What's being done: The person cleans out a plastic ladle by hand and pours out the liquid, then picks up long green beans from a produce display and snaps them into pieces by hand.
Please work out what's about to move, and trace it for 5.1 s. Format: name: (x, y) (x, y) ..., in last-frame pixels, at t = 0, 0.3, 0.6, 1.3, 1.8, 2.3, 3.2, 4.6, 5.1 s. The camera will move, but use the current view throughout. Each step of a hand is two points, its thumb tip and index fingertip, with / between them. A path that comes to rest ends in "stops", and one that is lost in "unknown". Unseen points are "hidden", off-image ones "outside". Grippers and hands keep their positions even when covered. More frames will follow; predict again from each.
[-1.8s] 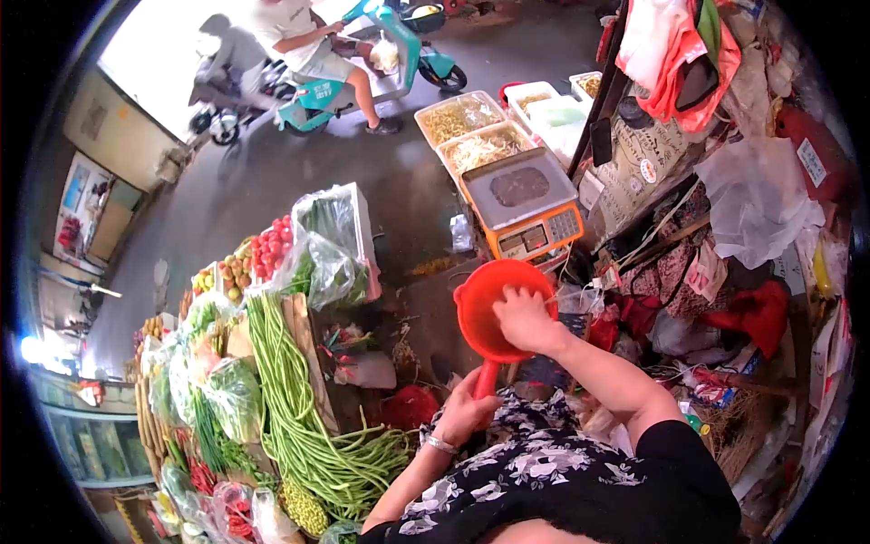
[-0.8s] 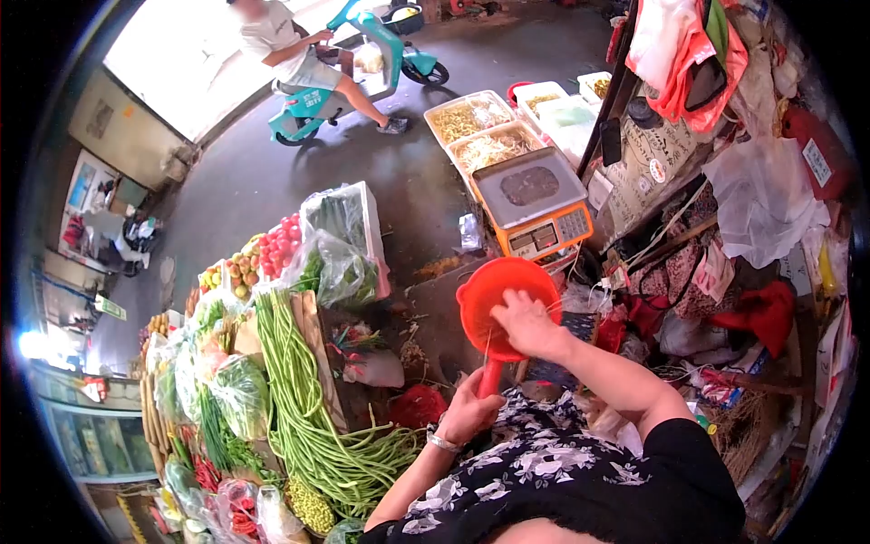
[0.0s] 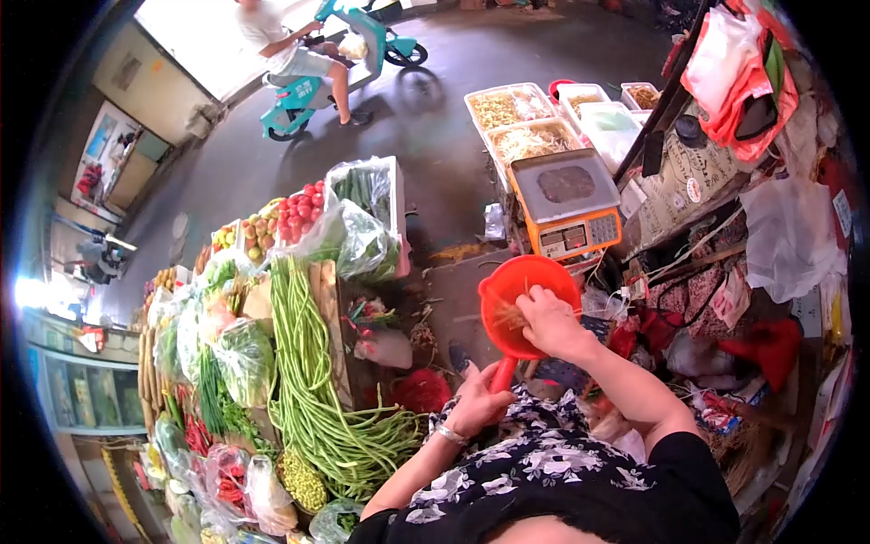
red plastic ladle: (529, 309) (519, 303) (504, 292) (449, 255) (423, 226) (413, 182) (402, 164) (413, 162) (416, 164)
bunch of thin straw-like fibers: (511, 317) (507, 316) (490, 297) (455, 266) (423, 243) (403, 187) (400, 162) (407, 152) (411, 162)
left hand: (515, 394)/(511, 362) (507, 387)/(503, 354) (493, 375)/(490, 344) (443, 340)/(446, 308) (429, 306)/(431, 283) (443, 248)/(436, 231) (436, 210)/(427, 205) (441, 209)/(432, 204) (446, 210)/(432, 204)
right hand: (531, 326)/(526, 308) (520, 324)/(516, 295) (507, 315)/(504, 294) (468, 277)/(460, 258) (439, 248)/(427, 229) (418, 190)/(403, 177) (414, 144)/(410, 142) (433, 138)/(425, 135) (420, 137)/(413, 143)

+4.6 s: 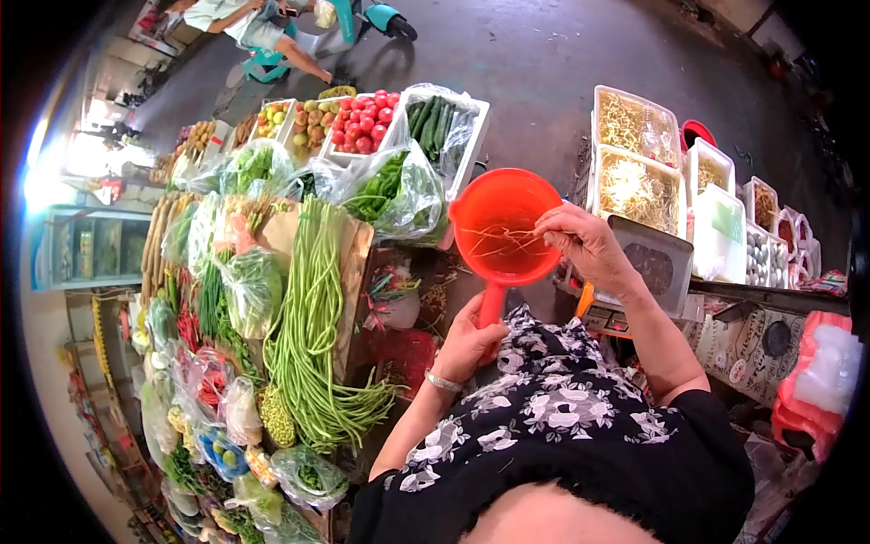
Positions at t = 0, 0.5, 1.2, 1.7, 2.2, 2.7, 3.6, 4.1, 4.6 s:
bunch of thin straw-like fibers: (506, 239) (506, 241) (500, 262) (496, 256) (492, 260) (507, 256) (519, 254) (506, 249) (504, 251)
right hand: (548, 240)/(541, 229) (534, 213)/(520, 211) (509, 245)/(489, 239) (505, 237)/(499, 236) (502, 236)/(498, 222) (535, 256)/(535, 255) (547, 248)/(544, 246) (531, 234)/(526, 230) (510, 256)/(489, 249)

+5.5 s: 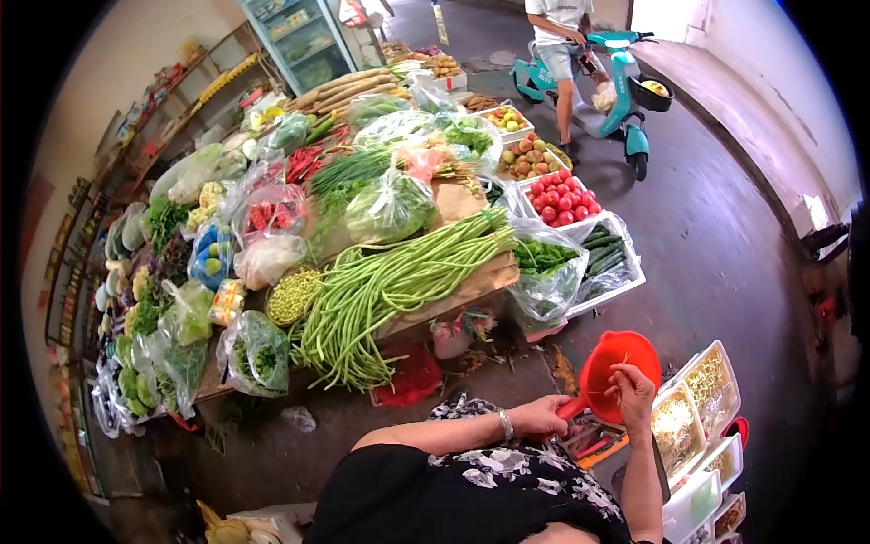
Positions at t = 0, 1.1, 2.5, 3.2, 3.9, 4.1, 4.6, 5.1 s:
red plastic ladle: (618, 378) (538, 344) (468, 326) (497, 311) (510, 314) stops
bunch of thin straw-like fibers: (608, 386) (528, 351) (482, 342) (493, 335) (514, 340) (511, 340) (500, 337) (511, 326)
left hand: (564, 434)/(581, 409) (490, 411)/(510, 386) (437, 393)/(448, 373) (468, 383)/(480, 355) (495, 388)/(500, 361) stops
right hand: (617, 376)/(612, 370) (542, 361)/(532, 351) (494, 322)/(496, 323) (500, 330)/(505, 331) (520, 340)/(513, 338) (518, 340)/(512, 342) (508, 337)/(509, 338) (524, 309)/(525, 301)

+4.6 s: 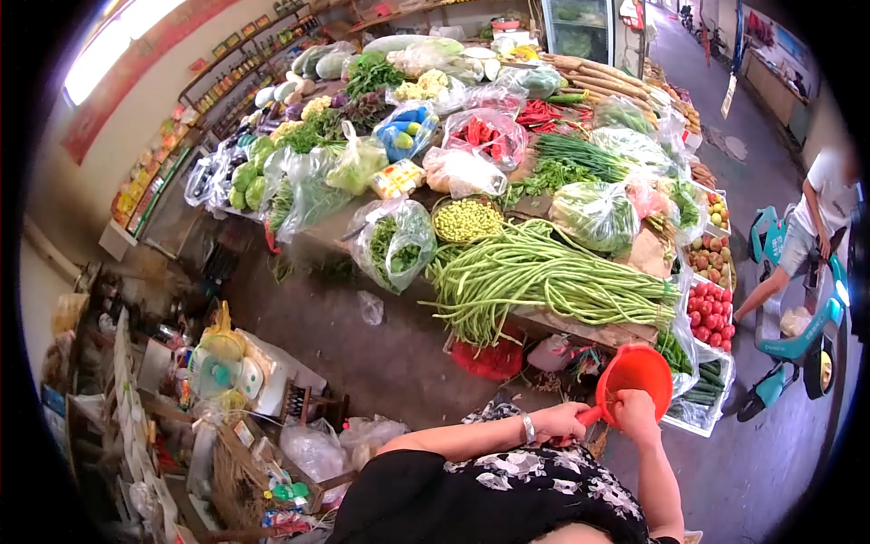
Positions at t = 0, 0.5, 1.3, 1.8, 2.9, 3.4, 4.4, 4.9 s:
red plastic ladle: (633, 386) (636, 388) (642, 392) (651, 390) (655, 396) (656, 400) (673, 433) (669, 422)
bunch of thin straw-like fibers: (614, 398) (629, 397) (629, 395) (635, 397) (644, 397) (636, 403) (660, 422) (653, 412)
left hand: (582, 438)/(597, 419) (587, 437)/(597, 413) (589, 441)/(605, 420) (594, 439)/(608, 418) (595, 440)/(609, 418) (597, 443)/(611, 426) (611, 461)/(623, 450) (605, 453)/(623, 439)
right hand: (621, 404)/(619, 404) (649, 393)/(654, 388) (638, 406)/(637, 389) (645, 404)/(641, 395) (656, 399)/(663, 386) (645, 407)/(650, 396) (655, 443)/(654, 440) (650, 430)/(657, 422)

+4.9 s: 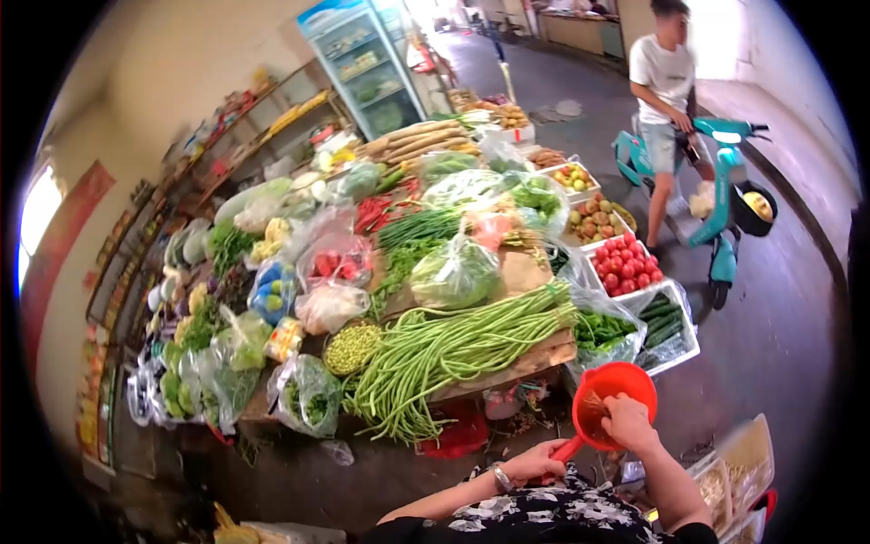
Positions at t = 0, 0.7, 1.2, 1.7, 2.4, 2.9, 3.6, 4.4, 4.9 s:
red plastic ladle: (613, 407) (593, 398) stops
bunch of thin straw-like fibers: (597, 405) (582, 401) (580, 408) (582, 405) (579, 406) (583, 410) (583, 404) (579, 397) (584, 410)
left hand: (566, 471)/(581, 447) (551, 467)/(562, 442) stops
right hand: (604, 421)/(607, 410) (594, 408)/(598, 398) (596, 400)/(592, 397) (589, 394)/(578, 394) (597, 406)/(589, 404) (593, 405)/(588, 409) (589, 399)/(590, 386) (586, 409)/(587, 394) (592, 403)/(591, 384)

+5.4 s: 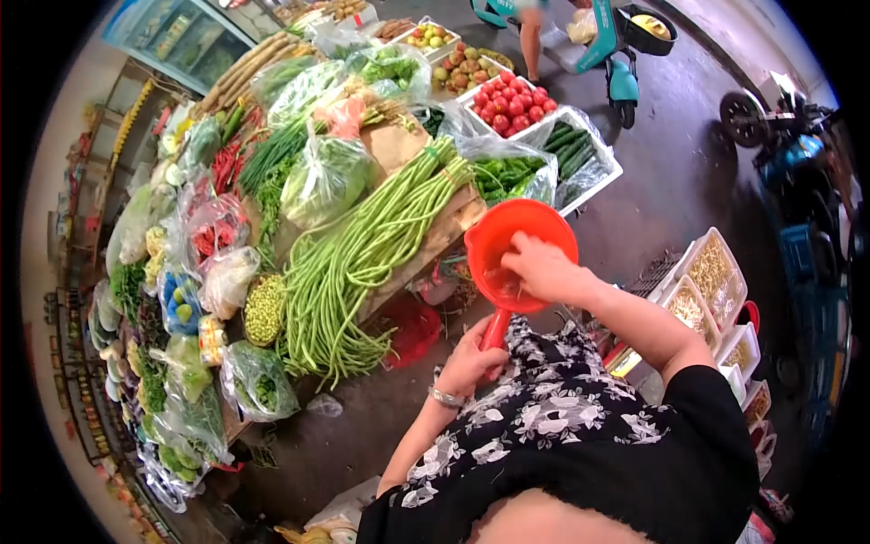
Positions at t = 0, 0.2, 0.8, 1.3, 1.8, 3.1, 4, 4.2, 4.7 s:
bunch of thin straw-like fibers: (506, 280) (504, 278) (519, 272) (517, 260) (515, 245) (528, 256) (524, 280) (522, 284) (520, 291)
right hand: (523, 274)/(513, 264) (524, 277)/(515, 270) (525, 253)/(526, 239) (516, 277)/(507, 255) (529, 256)/(525, 241) (548, 261)/(517, 243) (528, 268)/(520, 251) (528, 274)/(521, 262) (536, 279)/(510, 273)

